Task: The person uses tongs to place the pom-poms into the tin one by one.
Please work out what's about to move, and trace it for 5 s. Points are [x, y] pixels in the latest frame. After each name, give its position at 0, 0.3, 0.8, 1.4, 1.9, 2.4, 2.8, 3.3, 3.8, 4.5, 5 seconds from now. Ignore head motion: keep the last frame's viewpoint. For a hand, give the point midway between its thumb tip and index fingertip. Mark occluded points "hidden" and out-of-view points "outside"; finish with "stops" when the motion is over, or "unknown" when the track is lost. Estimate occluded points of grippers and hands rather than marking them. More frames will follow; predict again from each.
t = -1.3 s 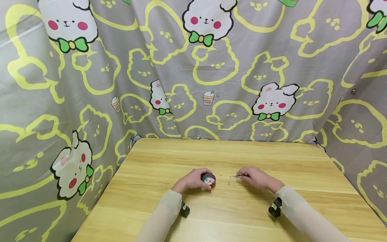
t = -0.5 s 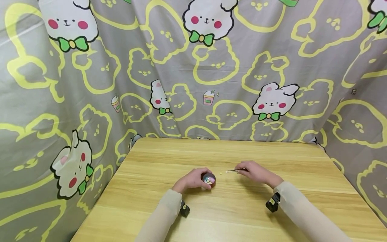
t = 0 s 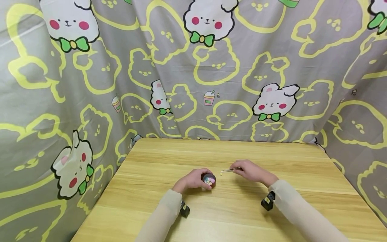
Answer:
metal tweezers: [231, 169] [227, 170] [222, 172] [221, 174] [222, 174] [226, 170] [232, 169] [237, 167] [243, 167] [245, 170] [246, 170]
pale yellow pom-pom: [222, 171] [218, 172] [213, 175] [213, 177] hidden hidden hidden hidden hidden hidden hidden
right hand: [231, 172] [228, 172] [222, 175] [220, 177] [221, 176] [226, 172] [232, 172] [238, 169] [243, 170] [246, 172] [248, 173]

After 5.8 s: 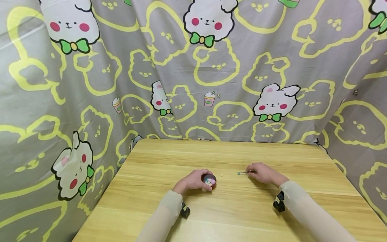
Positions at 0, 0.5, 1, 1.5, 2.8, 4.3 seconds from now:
metal tweezers: [247, 172] [247, 172] [248, 172] [249, 172] [248, 171] [228, 173]
teal pom-pom: [239, 173] [239, 173] [241, 173] [241, 173] [240, 171] [220, 174]
right hand: [248, 175] [248, 175] [249, 174] [250, 175] [248, 172] [227, 176]

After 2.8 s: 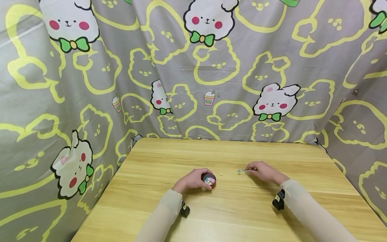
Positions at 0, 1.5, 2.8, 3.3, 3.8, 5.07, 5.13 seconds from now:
metal tweezers: [247, 170] [228, 172] [220, 173] [221, 172] [227, 169] [230, 171] [230, 171]
teal pom-pom: [239, 171] [219, 174] [212, 176] hidden hidden hidden hidden
right hand: [248, 172] [227, 175] [219, 176] [220, 174] [227, 171] [231, 173] [231, 173]

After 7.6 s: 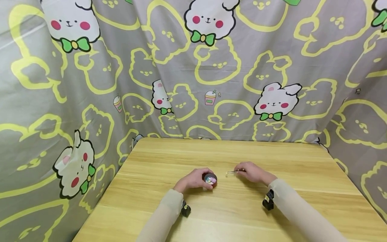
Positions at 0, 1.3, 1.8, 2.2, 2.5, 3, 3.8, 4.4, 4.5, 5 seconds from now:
metal tweezers: [235, 171] [231, 172] [225, 174] [223, 174] [223, 175] [223, 174] [236, 167] [246, 168] [249, 170] [252, 174]
yellow pom-pom: [227, 173] [222, 174] [216, 176] [214, 177] [214, 177] hidden hidden hidden hidden hidden
right hand: [236, 174] [232, 175] [226, 177] [223, 177] [223, 177] [222, 176] [237, 170] [249, 171] [251, 172] [253, 178]

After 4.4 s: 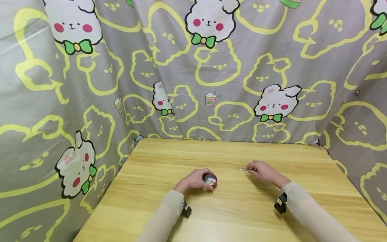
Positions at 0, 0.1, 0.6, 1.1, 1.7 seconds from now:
metal tweezers: [246, 169] [249, 171] [252, 175] stops
right hand: [249, 172] [250, 173] [253, 179] stops

